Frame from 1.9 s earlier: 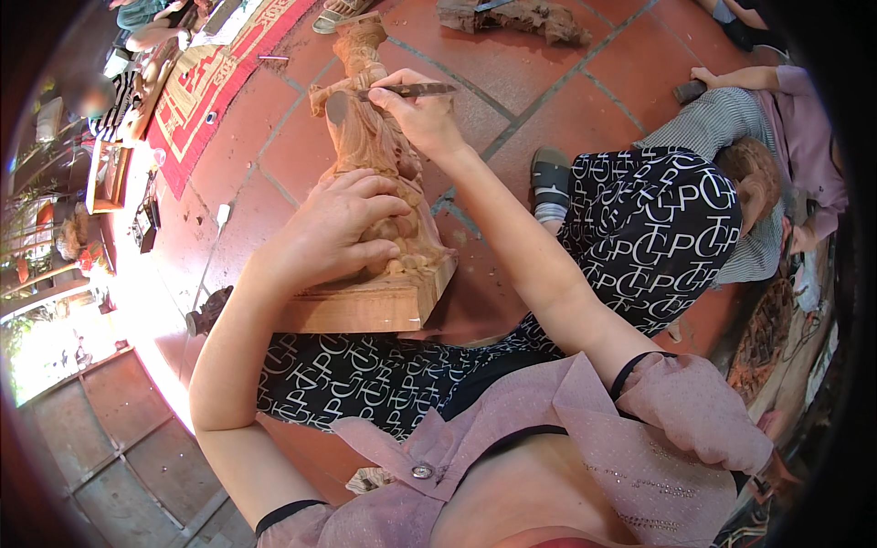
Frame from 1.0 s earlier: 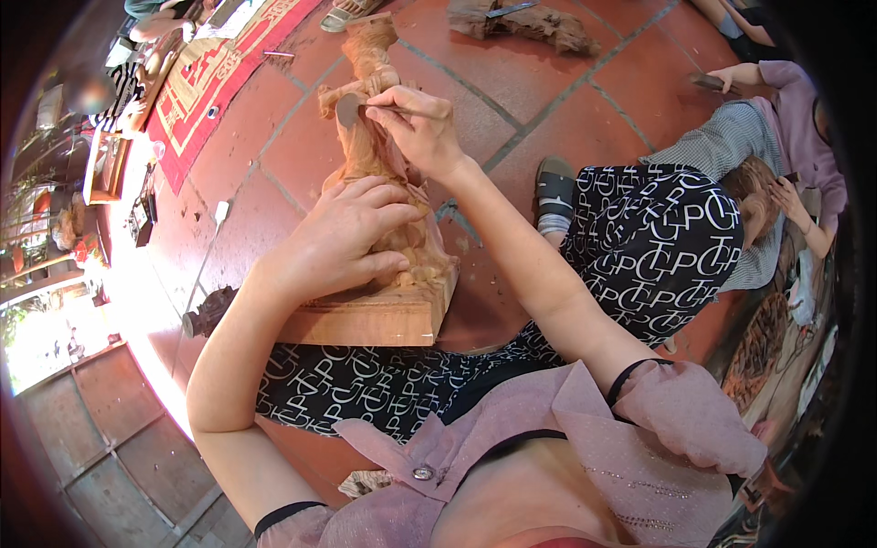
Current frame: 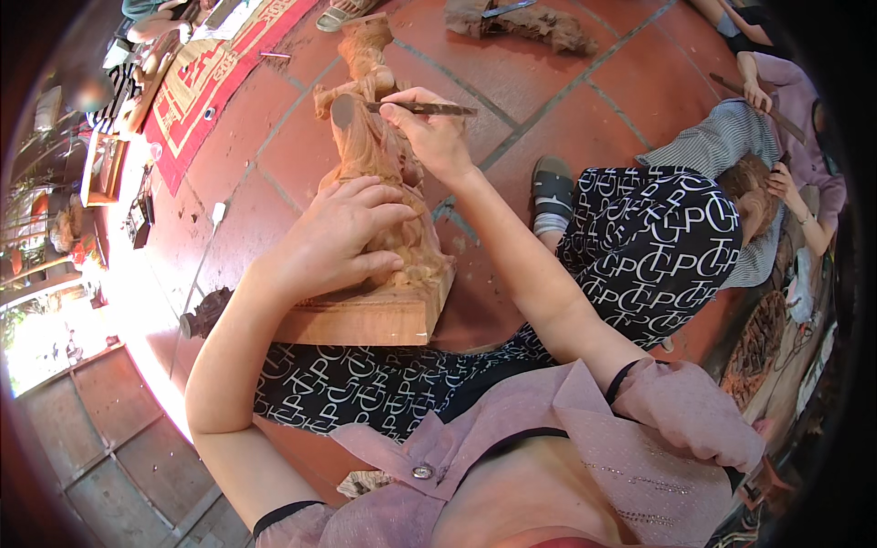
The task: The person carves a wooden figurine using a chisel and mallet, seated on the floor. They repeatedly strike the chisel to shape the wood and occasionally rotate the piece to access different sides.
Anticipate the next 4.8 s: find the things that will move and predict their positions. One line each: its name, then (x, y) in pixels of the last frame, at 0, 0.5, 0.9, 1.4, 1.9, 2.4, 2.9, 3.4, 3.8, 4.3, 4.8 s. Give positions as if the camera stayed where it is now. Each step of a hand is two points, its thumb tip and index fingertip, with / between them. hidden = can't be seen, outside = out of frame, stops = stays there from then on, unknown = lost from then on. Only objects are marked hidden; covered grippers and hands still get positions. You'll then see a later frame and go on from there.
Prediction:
flat metal chisel: (422, 108) (409, 109) (421, 113) (407, 107) (407, 136) (418, 108) (405, 111) (416, 129) (419, 115) (412, 116) (421, 98)
right hand: (386, 110)/(386, 107) (376, 111)/(381, 105) (384, 115)/(388, 111) (372, 112)/(376, 105) (376, 135)/(379, 130) (381, 111)/(381, 105) (374, 117)/(376, 109) (379, 134)/(384, 132) (379, 116)/(383, 112) (374, 124)/(379, 122) (384, 102)/(385, 99)

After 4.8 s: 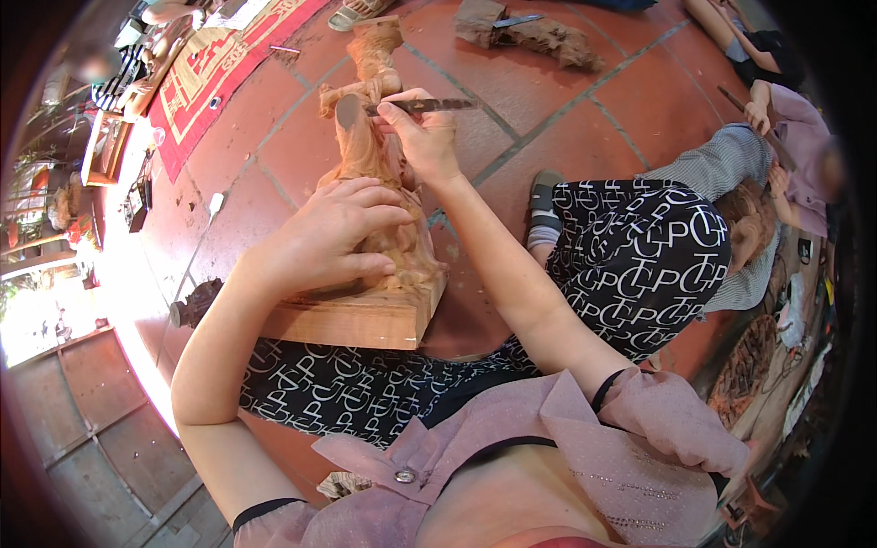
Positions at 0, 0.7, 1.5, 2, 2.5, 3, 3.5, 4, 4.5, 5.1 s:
carved light wooden figurine: (374, 199) (375, 197) (377, 197) (377, 196) (383, 195) (384, 195) (385, 194) (356, 208) (361, 197) (354, 198)
flat metal chisel: (421, 105) (432, 114) (413, 125) (452, 100) (418, 119) (417, 118) (415, 116) (418, 117) (434, 102) (424, 111)
right hand: (385, 106)/(386, 104) (391, 112)/(396, 113) (379, 129)/(384, 130) (412, 96)/(406, 96) (399, 118)/(388, 108) (397, 116)/(391, 105) (397, 112)/(393, 104) (406, 108)/(401, 106) stops

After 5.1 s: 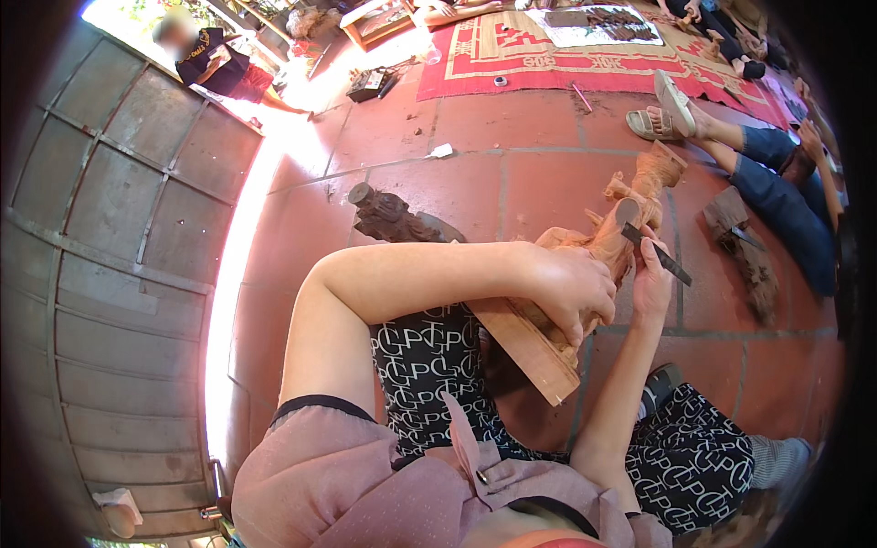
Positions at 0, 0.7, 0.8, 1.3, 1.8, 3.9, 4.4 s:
carved light wooden figurine: (586, 271) (588, 270) (597, 275) (602, 288) stops
right hand: (654, 243)/(649, 234) (653, 245)/(648, 238) (648, 242)/(645, 234) (648, 249)/(649, 253) (634, 239)/(630, 232) (640, 229)/(633, 227) (639, 229)/(629, 225)

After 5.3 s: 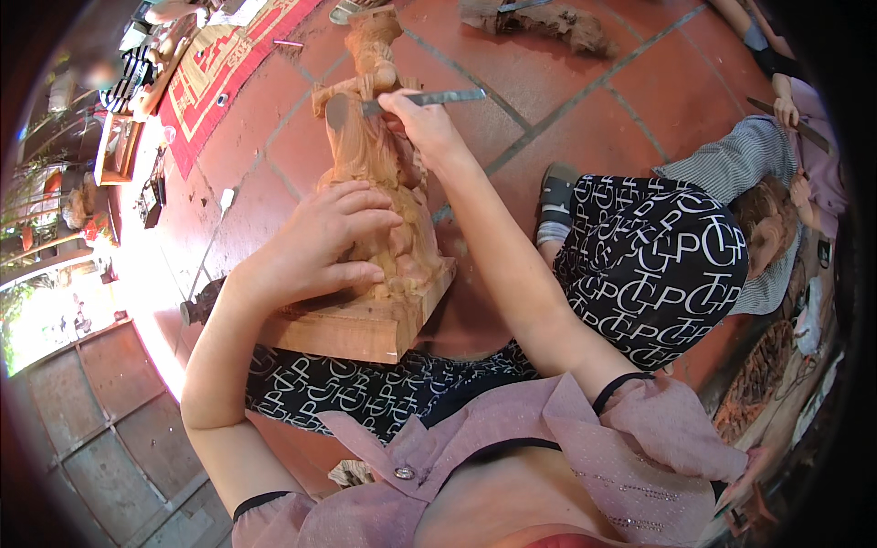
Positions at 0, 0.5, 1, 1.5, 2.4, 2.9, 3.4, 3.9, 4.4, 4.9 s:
carved light wooden figurine: (370, 196) (369, 196) (371, 194) (373, 195) (370, 196) (373, 193) (372, 191) (369, 187) (367, 182) (370, 167)
flat metal chisel: (423, 100) (419, 99) (424, 102) (413, 111) (432, 115) (417, 125) (399, 161) (404, 156) (422, 136) (417, 134)
left hand: (380, 278)/(393, 218) (379, 278)/(393, 217) (379, 276)/(394, 216) (381, 277)/(396, 216) (380, 273)/(396, 220) (381, 270)/(399, 217) (381, 265)/(396, 216) (381, 260)/(395, 217) (379, 259)/(396, 213) (382, 231)/(385, 181)
right hand: (381, 100)/(374, 106) (378, 98)/(372, 105) (388, 99)/(379, 106) (381, 123)/(378, 121) (389, 110)/(390, 110) (375, 122)/(378, 119) (365, 154)/(376, 145) (373, 147)/(376, 143) (373, 134)/(370, 132) (376, 132)/(364, 116)

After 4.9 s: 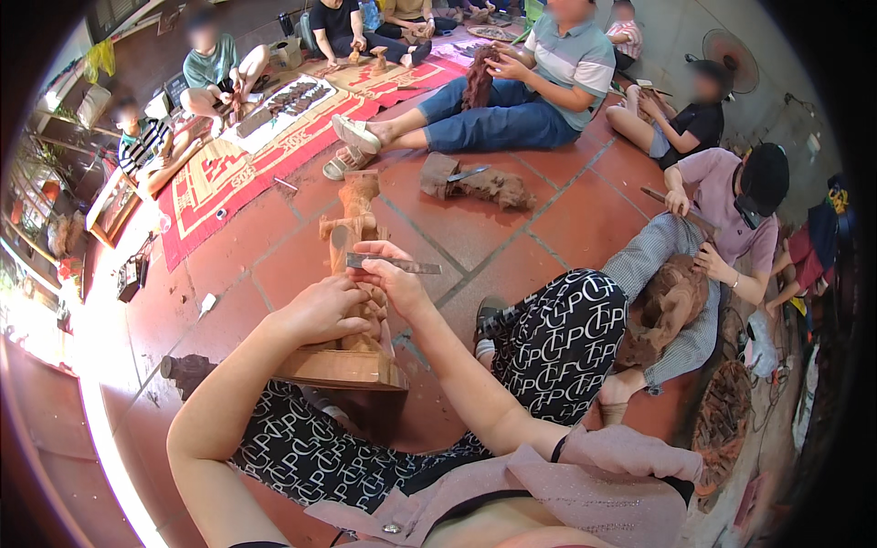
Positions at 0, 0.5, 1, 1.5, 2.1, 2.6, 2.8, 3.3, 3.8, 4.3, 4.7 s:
flat metal chisel: (393, 264) (409, 251) (400, 270) (361, 242) (365, 239) (345, 187) (392, 185) (376, 213) (371, 227) (413, 202) (385, 227)
left hand: (365, 328)/(368, 296) (369, 270)/(376, 238) (411, 289)/(421, 260) (337, 227)/(333, 221) (310, 225)/(297, 233) (289, 211)/(282, 223) (290, 219)/(285, 230) (314, 234)/(316, 236) (320, 241)/(318, 246) (307, 235)/(303, 247) (318, 287)/(314, 291)
right hand: (367, 260)/(359, 248) (377, 242)/(374, 217) (359, 268)/(356, 266) (359, 265)/(359, 258) (350, 241)/(352, 239) (318, 200)/(314, 201) (365, 188)/(358, 192) (356, 218)/(352, 218) (344, 234)/(340, 236) (392, 207)/(390, 204) (365, 243)/(363, 239)

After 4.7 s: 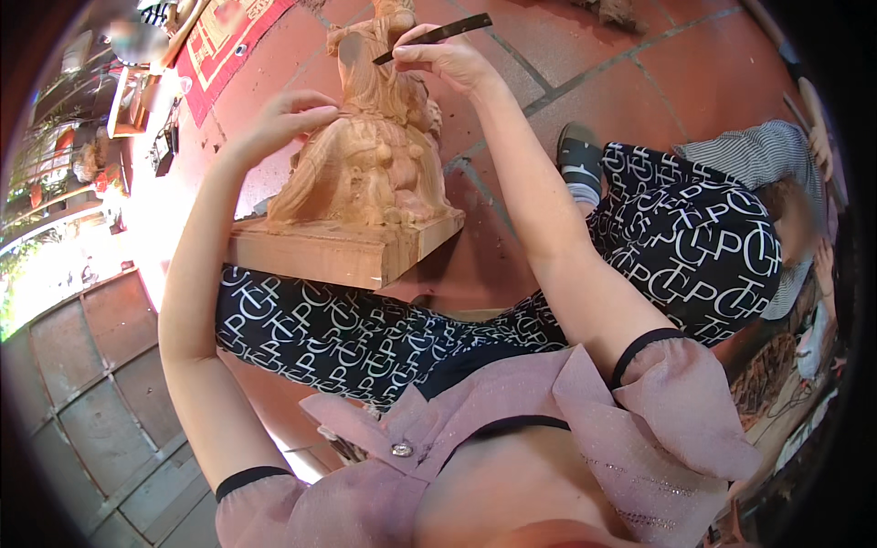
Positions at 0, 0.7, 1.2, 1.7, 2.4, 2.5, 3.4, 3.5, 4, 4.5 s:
flat metal chisel: (432, 38) (422, 55) (416, 48) (432, 43) (438, 67) (432, 59) (428, 80) (429, 73) (422, 105) (414, 105)
left hand: (335, 126)/(335, 128) (343, 124)/(342, 127) (344, 125)/(344, 129) (343, 126)/(342, 126) (348, 124)/(347, 125) (348, 124)/(347, 124) (348, 123)/(348, 122) stops
right hand: (402, 60)/(400, 56) (392, 78)/(394, 73) (389, 67)/(389, 63) (393, 54)/(397, 47) (408, 62)/(406, 65) (401, 59)/(400, 63) (392, 75)/(400, 77) (392, 71)/(401, 73) (393, 94)/(399, 89) (389, 99)/(395, 98)

